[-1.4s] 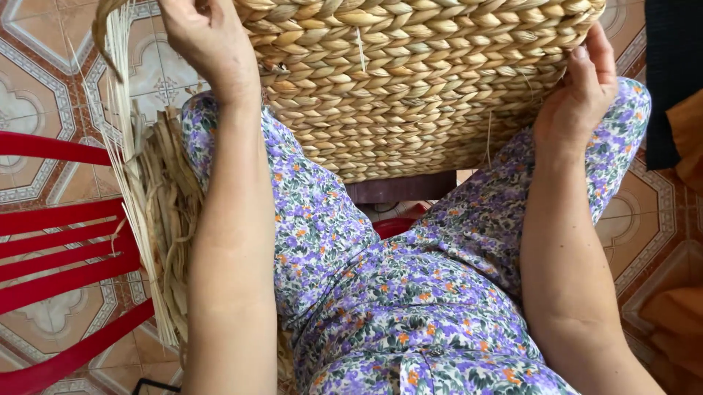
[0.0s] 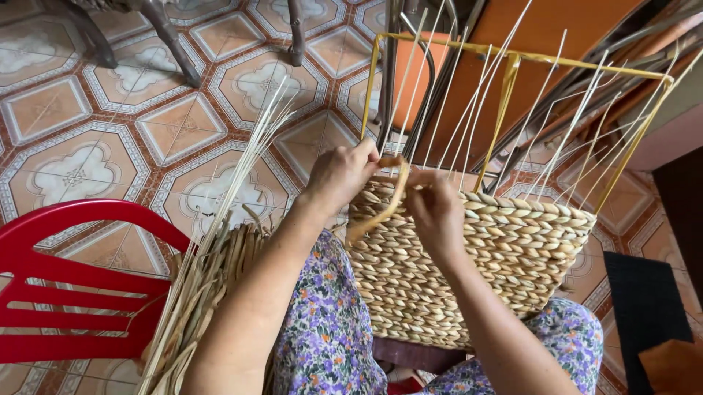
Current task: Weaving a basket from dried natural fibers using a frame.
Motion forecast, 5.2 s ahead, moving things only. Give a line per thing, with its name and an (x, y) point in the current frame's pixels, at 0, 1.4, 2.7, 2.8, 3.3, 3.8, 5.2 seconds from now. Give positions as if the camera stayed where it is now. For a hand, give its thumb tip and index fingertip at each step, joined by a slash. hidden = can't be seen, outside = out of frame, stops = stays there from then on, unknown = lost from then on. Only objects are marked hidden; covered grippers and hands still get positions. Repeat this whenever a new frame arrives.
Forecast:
woven basket on yellow frame: (467, 247) (463, 236) (471, 237) (470, 236) (464, 235) (463, 233) (469, 236)
dried fiber strand: (393, 200) (428, 172) (465, 213) (459, 208) (427, 192) (438, 170) (444, 189)
left hand: (376, 161)/(371, 158) (381, 162)/(382, 168) (390, 164)/(390, 163) (392, 169)/(394, 166) (380, 141)/(377, 138) (407, 170)/(407, 167) (409, 154)/(401, 138)
right hand: (402, 198)/(403, 176) (453, 151)/(479, 113) (401, 168)/(402, 162) (403, 171)/(405, 157) (441, 181)/(446, 179) (441, 169)/(441, 161) (450, 199)/(468, 194)

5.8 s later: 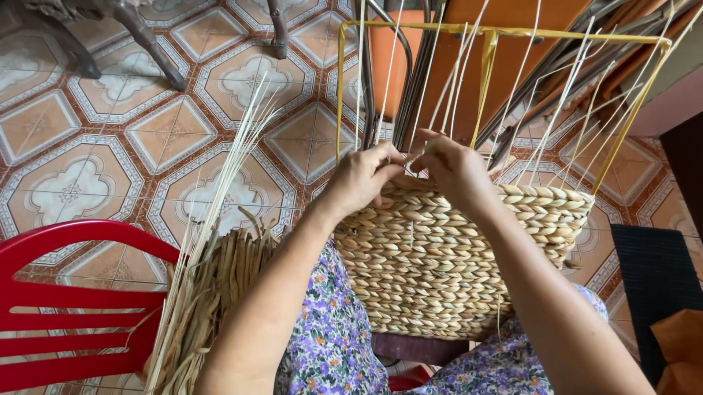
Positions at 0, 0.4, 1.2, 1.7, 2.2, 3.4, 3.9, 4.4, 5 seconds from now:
woven basket on yellow frame: (450, 230) (448, 230) (440, 223) (429, 232) (436, 232) (450, 227) stops
dried fiber strand: (417, 182) (413, 173) (409, 173) (399, 183) (404, 184) (424, 184) (415, 184) (416, 181) (441, 150)
dried fiber strand: hidden hidden hidden hidden hidden hidden (535, 214) (534, 203) (560, 226)
left hand: (400, 170)/(400, 166) (399, 160)/(400, 165) (326, 187)/(330, 178) (233, 263)/(230, 263) (233, 258)/(230, 260) (400, 164)/(396, 160) (395, 176)/(393, 173) (404, 154)/(400, 150) (416, 166)/(409, 166)
right hand: (422, 157)/(414, 140) (413, 169)/(414, 159) (427, 201)/(425, 177) (426, 202)/(421, 184) (427, 202)/(424, 185) (623, 248)/(622, 243) (412, 168)/(415, 152) (424, 183)/(436, 175) (453, 162)/(451, 159)

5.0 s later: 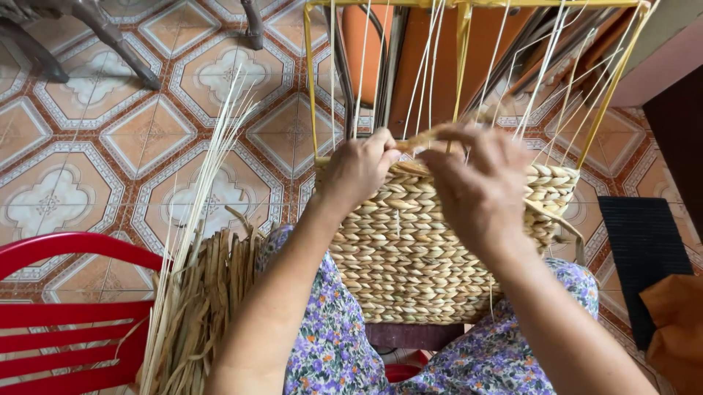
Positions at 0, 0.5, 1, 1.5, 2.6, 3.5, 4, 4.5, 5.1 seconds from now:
dried fiber strand: (423, 138) (408, 168) (427, 153) (433, 109) (418, 175) (415, 171) (436, 190) (432, 187) hidden
dried fiber strand: (544, 212) (541, 215) (568, 219) (540, 213) (537, 213) (497, 177) (554, 230) (545, 233) (531, 244)
left hand: (399, 155)/(393, 156) (397, 144)/(397, 146) (402, 155)/(403, 150) (393, 147)/(396, 145) (406, 140)/(401, 134) (408, 159)/(407, 150) (416, 153)/(419, 150) (410, 143)/(405, 137) (423, 169)/(415, 169)
right hand: (433, 151)/(431, 148) (429, 148)/(420, 147) (449, 151)/(454, 145) (408, 161)/(410, 152) (427, 195)/(437, 164) (421, 164)/(421, 147) (456, 165)/(453, 148) (448, 174)/(455, 167) (434, 177)/(438, 166)

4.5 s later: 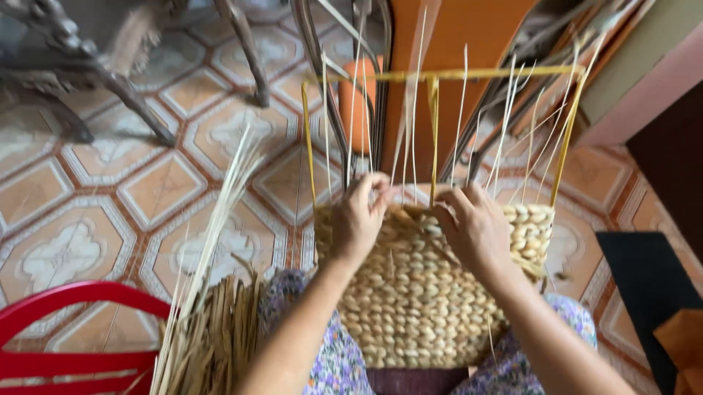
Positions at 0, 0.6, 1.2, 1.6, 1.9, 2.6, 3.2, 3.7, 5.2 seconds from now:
dried fiber strand: (522, 263) (509, 273) (519, 286) (431, 217) (433, 229) (526, 203) (496, 191) (444, 167) (471, 212)
left hand: (394, 188)/(389, 182) (410, 210)/(404, 210) (404, 213)/(405, 214) (414, 198)/(418, 200) (398, 193)/(397, 184) (418, 200)/(412, 202) (415, 191)/(416, 186) (422, 194)/(421, 192) (426, 209)/(446, 199)
right hand: (430, 213)/(437, 206) (417, 216)/(420, 206) (415, 222)/(421, 212) (442, 221)/(458, 219) (439, 223)/(453, 215) (453, 201)/(463, 190) (447, 184)/(438, 169) (448, 192)/(446, 195) (452, 206)/(459, 199)

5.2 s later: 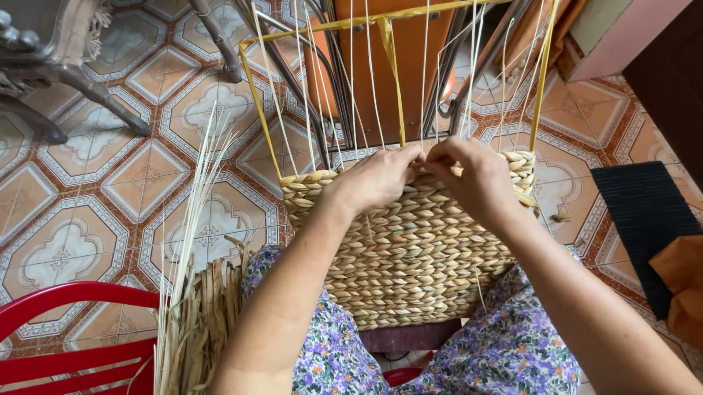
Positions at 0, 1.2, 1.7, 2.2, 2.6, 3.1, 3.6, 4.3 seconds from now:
woven basket on yellow frame: (412, 219) (407, 214) (407, 218) (406, 214) (408, 216) (397, 228) (393, 213) (399, 220)
dried fiber strand: (450, 170) (432, 174) (429, 174) (438, 171) (434, 181) (426, 197) (434, 199) (434, 195)
dried fiber strand: hidden hidden hidden hidden hidden (232, 252) (505, 199) (522, 201)
left hand: (402, 172)/(423, 159) (359, 167)/(367, 154) (204, 333)/(201, 328) (218, 325)/(214, 320) (218, 318)/(210, 310) (233, 277)/(248, 272) (419, 231)/(417, 221) (410, 169)/(406, 165)
right hand: (429, 165)/(436, 157) (448, 162)/(457, 162) (453, 165)/(453, 166) (463, 171)/(459, 170) (456, 177)/(454, 179) (453, 182)/(453, 171) (571, 178)/(561, 175) (433, 169)/(437, 161)

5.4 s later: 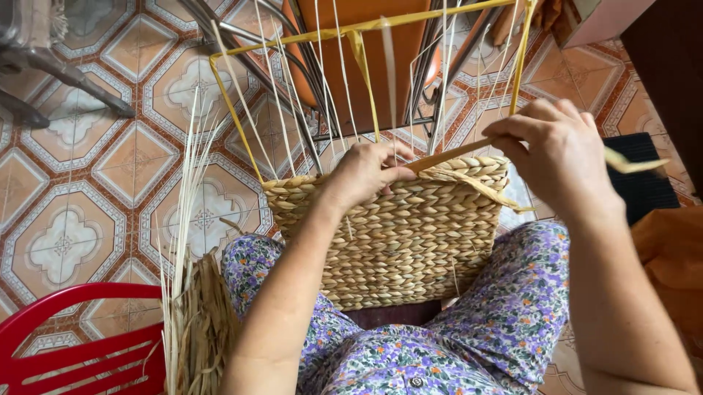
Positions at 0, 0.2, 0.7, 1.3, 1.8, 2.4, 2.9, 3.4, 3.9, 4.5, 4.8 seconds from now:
dried fiber strand: (472, 184) (469, 186) (461, 190) (451, 194) (431, 178) (436, 180) (440, 181) (453, 185) (444, 180) (453, 180) (458, 180)
dried fiber strand: (494, 140) (528, 90) (554, 148) (518, 147) (452, 164) (495, 117) (535, 170) (548, 118) (489, 163) (513, 110) (533, 142)
left hand: (409, 167)/(410, 157) (403, 157)/(398, 159) (397, 167)/(399, 155) (410, 164)/(416, 160) (393, 150)/(389, 143) (413, 157)/(409, 158) (414, 157)/(417, 151) (438, 158)/(439, 159) (422, 162)/(416, 153) (430, 157)/(422, 154) (423, 157)/(428, 149)
right hand: (489, 138)/(491, 131) (437, 160)/(431, 152) (415, 147)/(413, 136) (462, 164)/(460, 142) (444, 182)/(457, 166) (437, 173)/(438, 160) (483, 136)/(476, 142) (470, 165)/(479, 149) (458, 202)/(469, 188) (453, 162)/(448, 146) (474, 118)/(470, 117)

